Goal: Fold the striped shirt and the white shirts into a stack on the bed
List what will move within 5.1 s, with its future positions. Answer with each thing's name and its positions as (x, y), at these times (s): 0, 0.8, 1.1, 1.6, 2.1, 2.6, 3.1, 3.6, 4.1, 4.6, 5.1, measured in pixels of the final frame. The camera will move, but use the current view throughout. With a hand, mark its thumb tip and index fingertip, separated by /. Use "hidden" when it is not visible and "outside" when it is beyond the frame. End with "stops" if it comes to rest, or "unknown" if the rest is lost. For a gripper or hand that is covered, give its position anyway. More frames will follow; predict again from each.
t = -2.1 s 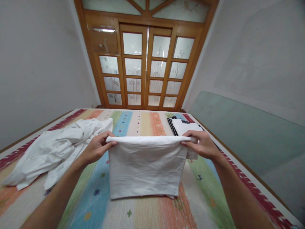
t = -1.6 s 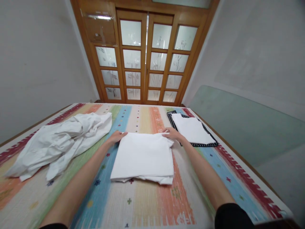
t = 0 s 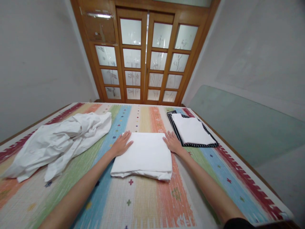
folded white shirt: (143, 155) (145, 152) (145, 152) (147, 152) (152, 153) (184, 126) (200, 120) (195, 126) (193, 125) (195, 130) (195, 130)
white collared shirt: (80, 135) (80, 135) (80, 135) (80, 135) (80, 135) (80, 135) (80, 135) (80, 135) (80, 135) (80, 135) (87, 130)
left hand: (132, 142)/(132, 133) (134, 135)/(132, 136) (128, 151)/(120, 155) (132, 146)/(126, 151) (138, 149)/(137, 145) (165, 126)/(161, 119) (183, 121)/(180, 116) (181, 125)/(179, 122) (186, 137)/(186, 130) (152, 134)/(153, 127) (86, 124)/(82, 117)
right hand: (163, 138)/(164, 132) (153, 168)/(144, 164) (172, 153)/(168, 148) (163, 152)/(164, 154) (163, 153)/(161, 147) (194, 128)/(190, 125) (207, 122)/(207, 119) (202, 127)/(203, 126) (197, 127)/(197, 122) (181, 131)/(182, 128) (160, 141)/(158, 138)

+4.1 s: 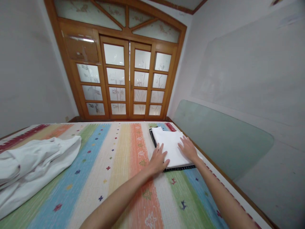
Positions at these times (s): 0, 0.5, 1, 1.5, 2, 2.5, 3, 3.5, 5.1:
folded white shirt: (173, 148) (173, 155) stops
white collared shirt: (41, 163) (41, 163) (48, 161) (49, 165) (48, 150) (92, 157) (111, 159) (116, 155) (140, 155)
crumpled white shirt: (10, 170) (10, 170) (10, 170) (10, 170) outside outside outside (32, 202) (14, 193)
left hand: (169, 159)/(168, 151) (130, 161)/(132, 151) (31, 161)/(26, 150) (32, 161)/(34, 159) (61, 128)/(59, 134) (107, 162)/(112, 156) (71, 167)/(73, 157) (63, 154)/(66, 155) (82, 158)/(87, 151)
right hand: (179, 144)/(180, 139) (164, 152)/(165, 147) (139, 169)/(137, 164) (126, 181)/(123, 180) (102, 174)/(103, 161) (131, 151)/(132, 153) (153, 141)/(158, 138) (118, 174)/(115, 176) (189, 126)/(187, 129)

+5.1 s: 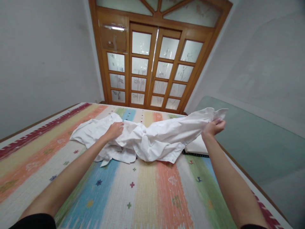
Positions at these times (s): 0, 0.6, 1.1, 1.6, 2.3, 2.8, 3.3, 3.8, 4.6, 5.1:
white collared shirt: (160, 139) (147, 143) (146, 142) (148, 144) (144, 140) (142, 123) (146, 121) (146, 135) (140, 145) (143, 142)
crumpled white shirt: (98, 137) (90, 133) (79, 135) (91, 128) stops
left hand: (123, 129)/(125, 126) (124, 131)/(120, 130) (110, 122)/(107, 121) (151, 127)/(154, 126) (143, 118)/(146, 115) (119, 102)/(120, 103) (122, 97)/(123, 101) (112, 110)/(110, 108) (118, 128)/(110, 134) (107, 134)/(103, 123)
right hand: (217, 118)/(213, 121) (160, 143)/(159, 129) (170, 139)/(166, 134) (156, 132)/(157, 123) (154, 146)/(153, 142) (167, 129)/(168, 129) unknown

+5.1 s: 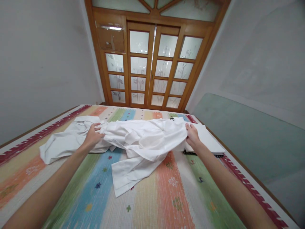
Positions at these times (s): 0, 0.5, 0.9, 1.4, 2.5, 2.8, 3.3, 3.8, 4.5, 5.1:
white collared shirt: (142, 143) (148, 145) (147, 147) (139, 146) (152, 162) (153, 161) (151, 160) (150, 160) (152, 160) (151, 158)
left hand: (105, 136)/(101, 125) (97, 121)/(91, 119) (106, 133)/(101, 121) (93, 124)/(98, 115) (134, 128)/(136, 127) (123, 131)/(123, 130) (115, 118)/(113, 120) (119, 135)/(124, 132) (130, 133)/(128, 136) (132, 111)/(126, 113)
right hand: (184, 122)/(185, 125) (203, 120)/(203, 119) (166, 158)/(163, 149) (172, 154)/(175, 155) (142, 130)/(142, 133) (149, 125)/(148, 128) (147, 127)/(146, 129) (150, 125)/(149, 128) (150, 125)/(148, 128) (153, 126)/(151, 127)

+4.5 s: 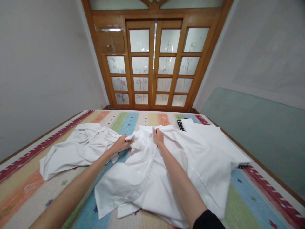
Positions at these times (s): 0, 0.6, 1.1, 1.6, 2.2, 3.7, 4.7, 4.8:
white collared shirt: (159, 172) (158, 170) (156, 169) (155, 166) (154, 170) stops
left hand: (132, 142)/(131, 144) (134, 118)/(127, 120) (101, 126)/(94, 126) (101, 106)/(77, 104) (93, 125)/(93, 123) (142, 128)/(144, 128) stops

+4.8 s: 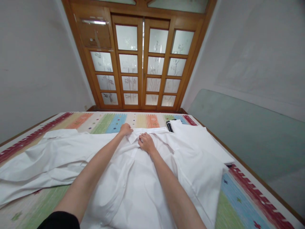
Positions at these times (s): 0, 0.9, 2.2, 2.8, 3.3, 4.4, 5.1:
white collared shirt: (141, 178) (142, 178) (146, 179) (144, 180) (141, 172) (146, 162) (134, 183)
left hand: (132, 131)/(131, 130) (134, 134)/(133, 132) (124, 154)/(125, 145) (114, 157)/(118, 151) (99, 175)/(106, 166) (84, 191)/(92, 170) (38, 169)/(48, 174)
right hand: (140, 140)/(139, 141) (141, 138)/(140, 140) (148, 130)/(148, 131) (165, 189)/(159, 178) (156, 192)/(152, 175) (196, 185)/(196, 173) (213, 171)/(216, 168)

